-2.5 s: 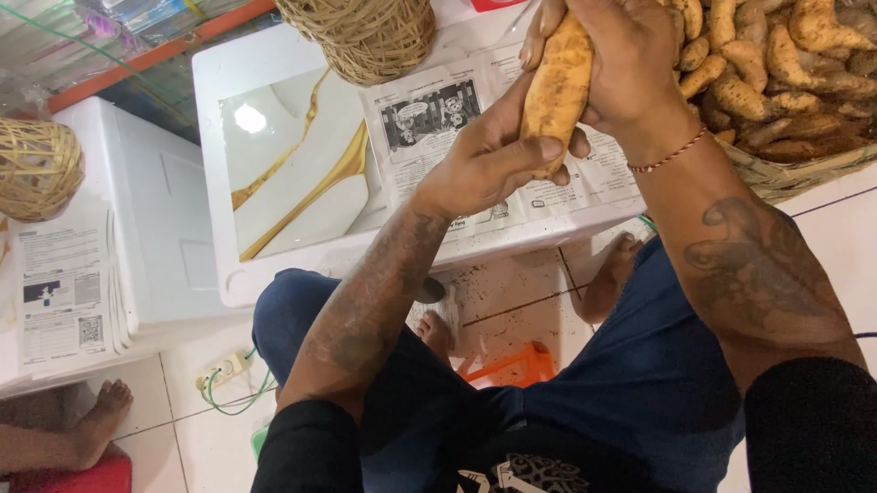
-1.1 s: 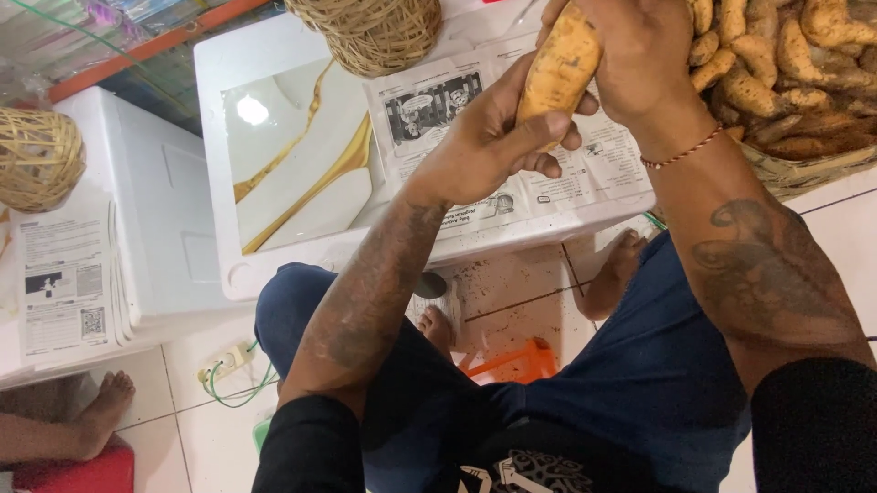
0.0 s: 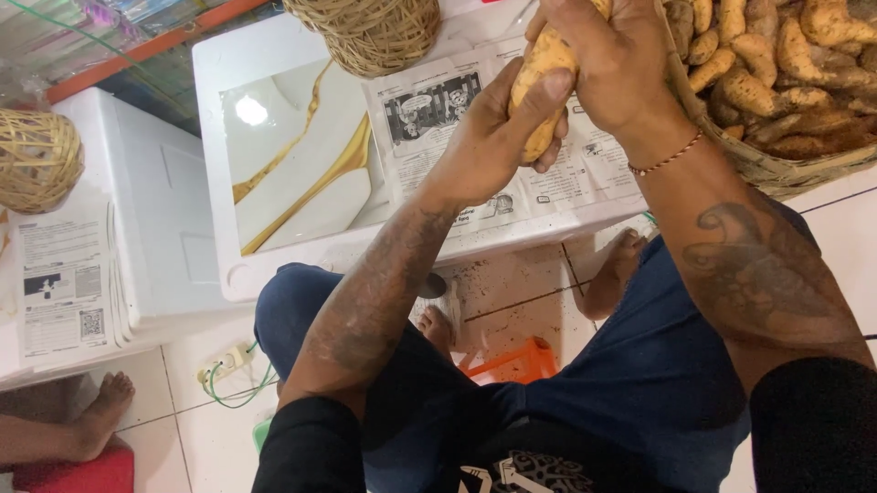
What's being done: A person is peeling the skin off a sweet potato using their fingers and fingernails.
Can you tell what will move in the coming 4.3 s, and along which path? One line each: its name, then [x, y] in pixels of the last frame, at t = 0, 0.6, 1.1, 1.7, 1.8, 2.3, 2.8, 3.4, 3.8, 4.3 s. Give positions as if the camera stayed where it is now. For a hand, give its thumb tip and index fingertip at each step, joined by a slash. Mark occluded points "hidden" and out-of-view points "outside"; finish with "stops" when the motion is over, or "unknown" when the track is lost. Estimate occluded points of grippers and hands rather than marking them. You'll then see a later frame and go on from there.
orange-brown sweet potato: [551, 71] [558, 70] [501, 26] [504, 56] [503, 57] [494, 66] [497, 72] [517, 81] [534, 60] [540, 57]
left hand: [564, 81]/[565, 91] [566, 125]/[572, 70] [507, 42]/[487, 23] [526, 64]/outside [511, 50]/[503, 11] [480, 32]/[491, 16] [474, 38]/[493, 30] [538, 118]/[519, 6] [548, 104]/[534, 15] [547, 105]/[534, 15]
right hand: outside/[545, 35] outside/[560, 20] [559, 16]/[559, 9] [507, 124]/[498, 108] [511, 135]/[491, 112] [478, 127]/[476, 82] [483, 140]/[470, 83] [532, 81]/[490, 82] [514, 64]/[500, 59] [512, 63]/[500, 57]

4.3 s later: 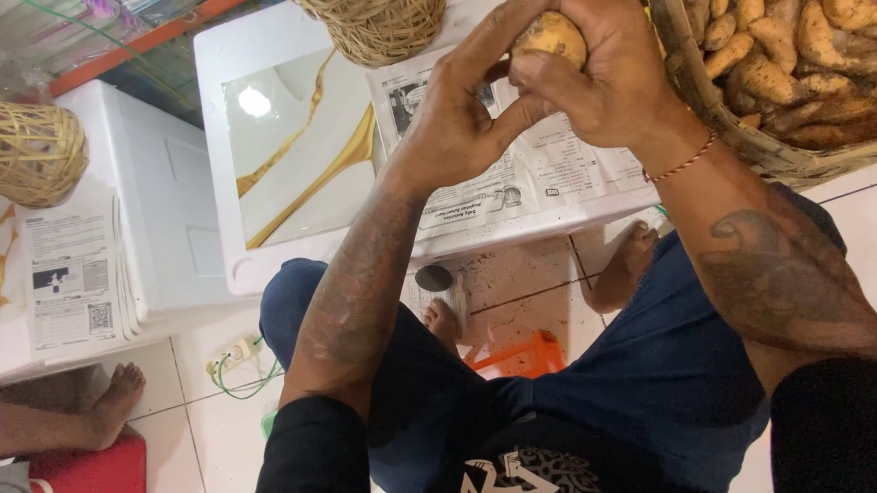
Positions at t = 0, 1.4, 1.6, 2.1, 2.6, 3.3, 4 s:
orange-brown sweet potato: [550, 44] [541, 59] [540, 60] [541, 65] [540, 74] [529, 72] [525, 71]
left hand: [556, 95]/outside [549, 100]/[534, 3] [545, 95]/[537, 5] [548, 100]/[542, 18] [545, 103]/[545, 30] [531, 105]/[529, 28] [531, 112]/[527, 33]
right hand: [520, 51]/[507, 45] [506, 81]/[505, 35] [507, 86]/[500, 34] [524, 93]/[499, 42] [504, 92]/[489, 58] [499, 98]/[487, 56] [487, 89]/[489, 63]

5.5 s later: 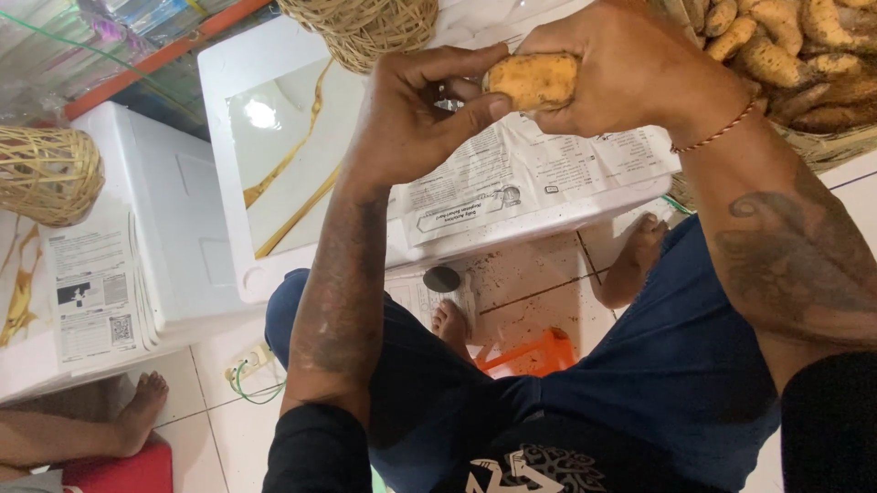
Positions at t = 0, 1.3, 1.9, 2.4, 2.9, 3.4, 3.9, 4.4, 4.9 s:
orange-brown sweet potato: [540, 81] [546, 76] [533, 52] [506, 64] [487, 78] [485, 86] [490, 80] stops
left hand: [509, 107]/[508, 53] [505, 97]/[510, 52] [488, 70]/[489, 14] [474, 56]/outside [429, 21]/[482, 29] [421, 15]/[483, 39] [447, 28]/[482, 28] [480, 28]/[482, 30] [506, 56]/[502, 27]
right hand: [537, 121]/[519, 78] [530, 124]/[532, 73] [506, 85]/[515, 51] [489, 132]/[512, 96] [482, 142]/[491, 98] [473, 128]/[496, 101] [481, 120]/[492, 89] [490, 128]/[479, 63] [491, 129]/[504, 98]

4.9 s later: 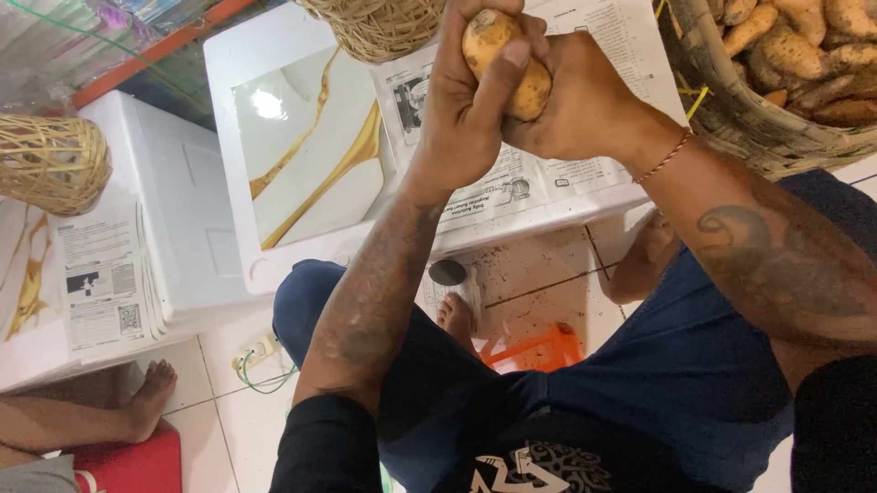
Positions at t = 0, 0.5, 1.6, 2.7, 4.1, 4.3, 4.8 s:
left hand: [520, 44]/[517, 13] [500, 72]/[527, 12] [540, 77]/[534, 24] [506, 42]/[497, 4] [485, 39]/outside [498, 12]/[507, 7] [497, 29]/outside
right hand: [501, 120]/[515, 89] [513, 131]/[538, 96] [527, 133]/[545, 100] [501, 126]/[479, 29] [509, 128]/[480, 54] [507, 128]/[518, 110] [511, 114]/[522, 93]

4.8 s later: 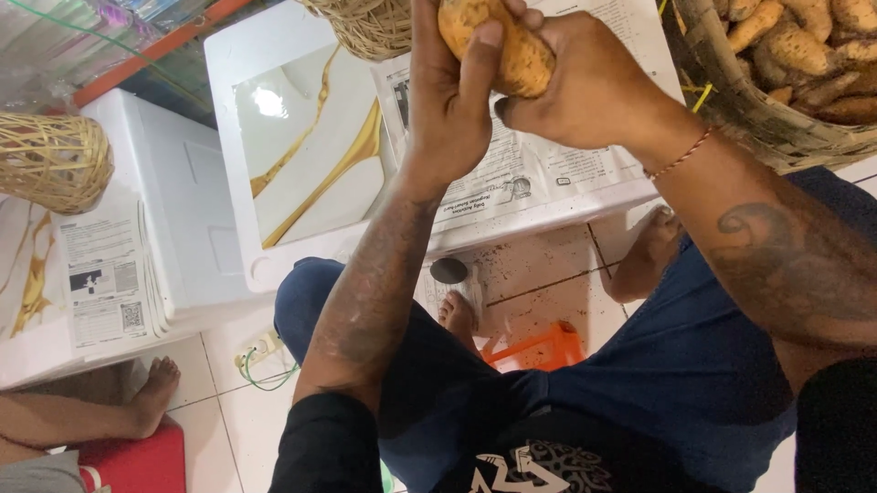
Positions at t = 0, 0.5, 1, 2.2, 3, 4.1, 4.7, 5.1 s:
orange-brown sweet potato: [504, 48] [494, 43] [501, 44] [505, 56] [493, 51] [493, 26] [514, 28] [511, 52]
left hand: [493, 26]/outside [507, 30]/outside [520, 58]/outside [497, 18]/[503, 13] [496, 4]/outside outside [534, 12]/outside [510, 33]/outside
right hand: [510, 111]/[521, 90] [505, 99]/[509, 66] [514, 119]/[508, 100] [511, 139]/[528, 123] [506, 140]/[508, 137] [490, 105]/[497, 95] [482, 117]/[486, 90] [506, 122]/[512, 95]

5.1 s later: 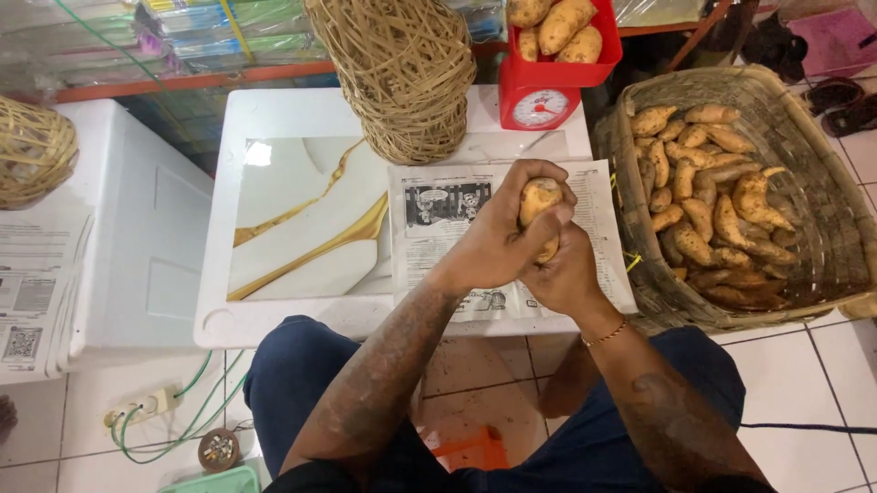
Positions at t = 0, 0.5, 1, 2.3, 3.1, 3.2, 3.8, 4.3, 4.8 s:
orange-brown sweet potato: [540, 215] [536, 212] [533, 230] [537, 234] [538, 241] [537, 249] [533, 213] [531, 229] [541, 235]
left hand: [558, 215]/[567, 174] [555, 225]/[553, 153] [543, 217]/[557, 194] [571, 256]/[575, 221] [573, 275]/[573, 241] [565, 286]/[572, 260] [554, 210]/[551, 183] [529, 188]/[553, 196] [540, 194]/[567, 178]
right hand: [514, 256]/[522, 237] [520, 244]/[531, 227] [525, 277]/[508, 255] [517, 281]/[498, 263] [521, 295]/[527, 221] [530, 322]/[529, 234] [522, 240]/[538, 208] [536, 227]/[512, 231] [550, 229]/[522, 235]

